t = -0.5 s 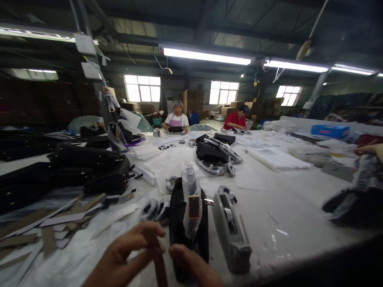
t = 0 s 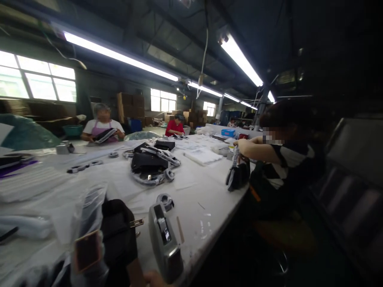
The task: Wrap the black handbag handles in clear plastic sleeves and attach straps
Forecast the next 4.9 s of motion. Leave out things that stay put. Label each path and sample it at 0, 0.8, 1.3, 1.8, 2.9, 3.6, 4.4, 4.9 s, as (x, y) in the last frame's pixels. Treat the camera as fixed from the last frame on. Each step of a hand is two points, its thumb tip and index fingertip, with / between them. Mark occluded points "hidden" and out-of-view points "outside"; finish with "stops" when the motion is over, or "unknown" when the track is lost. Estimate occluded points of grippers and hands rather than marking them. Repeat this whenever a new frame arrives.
black handbag with plastic-wrapped strap: (108, 243) outside outside (99, 277) outside outside outside outside
brown and white cardboard strip: outside (98, 228) (103, 214) (149, 197) hidden (107, 219) (85, 242) (77, 247)

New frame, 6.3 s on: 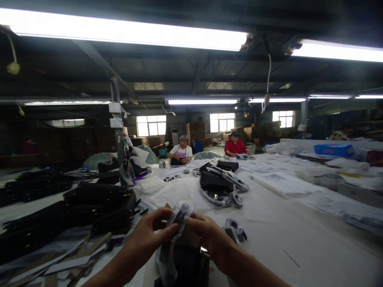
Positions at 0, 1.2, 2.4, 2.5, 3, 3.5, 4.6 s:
black handbag with plastic-wrapped strap: (184, 261) (177, 260) (183, 257) (183, 257) (187, 253) (196, 254) (195, 272)
brown and white cardboard strip: (188, 234) (165, 215) (166, 225) (166, 227) (170, 234) stops
left hand: (180, 225)/(179, 219) (175, 227)/(165, 226) (173, 229)/(172, 229) (172, 230)/(173, 231) (168, 236)/(170, 236) (174, 250)/(174, 224) (176, 232)/(170, 222)
right hand: (185, 221)/(178, 218) (178, 224)/(175, 216) (177, 230)/(176, 222) (177, 229)/(176, 222) (174, 231)/(178, 233) (172, 237)/(178, 233) (222, 237)/(219, 232)

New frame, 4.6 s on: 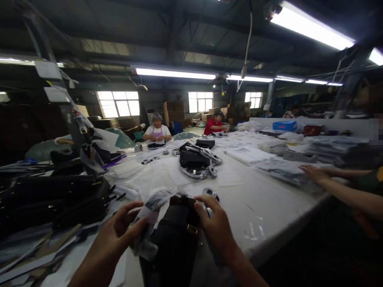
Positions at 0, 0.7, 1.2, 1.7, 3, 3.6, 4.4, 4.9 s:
brown and white cardboard strip: (147, 215) (146, 217) (143, 219) (153, 217) (154, 222) (165, 186) hidden hidden
left hand: (149, 213)/(143, 204) (145, 217)/(140, 210) (143, 217)/(139, 210) (146, 220)/(142, 213) (150, 225)/(149, 218) (128, 231)/(134, 224) (112, 215)/(113, 215) (117, 199)/(116, 199)
right hand: (197, 207)/(195, 203) (223, 224)/(219, 224) (225, 250)/(226, 252) unknown

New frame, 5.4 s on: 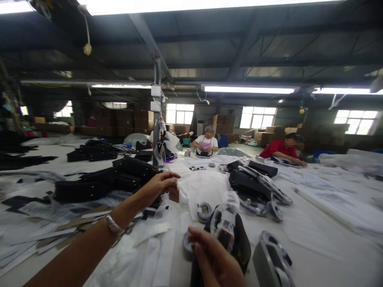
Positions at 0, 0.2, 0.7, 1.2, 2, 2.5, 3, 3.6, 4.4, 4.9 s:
brown hang tag with white string: (174, 193) (175, 223) outside outside outside outside outside outside (237, 257) (236, 265)
left hand: (177, 180)/(179, 179) (184, 198)/(187, 196) (201, 282)/(203, 264) (202, 239)/(196, 248) (206, 234)/(200, 244) (204, 232)/(195, 239) (220, 237)/(216, 243) (226, 236)/(222, 242) (220, 238)/(221, 235) (227, 254)/(229, 243)
right hand: (199, 243)/(192, 230) (195, 247)/(198, 219) (233, 277)/(231, 255) outside outside/(205, 264) outside/(216, 273) outside/(215, 269) outside (240, 256)/(241, 267) (227, 248)/(226, 259)

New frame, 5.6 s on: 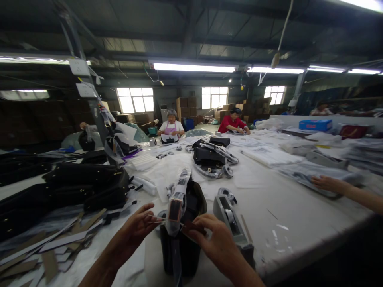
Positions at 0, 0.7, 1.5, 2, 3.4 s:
brown hang tag with white string: (190, 233) (177, 260) (161, 241) (159, 239) (176, 273)
left hand: (151, 214)/(154, 205) (166, 244)/(162, 232) (157, 252)/(161, 230) (150, 246)/(151, 233) unknown
right hand: (191, 231)/(191, 232) (182, 271)/(173, 265) (158, 247)/(157, 243) (161, 239)/(155, 257) (162, 228)/(165, 222)

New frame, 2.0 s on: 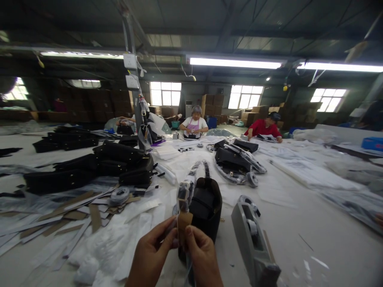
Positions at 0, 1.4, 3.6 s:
brown hang tag with white string: (185, 227) (200, 264) hidden
right hand: (186, 227)/(178, 242) (188, 218)/(191, 214) unknown

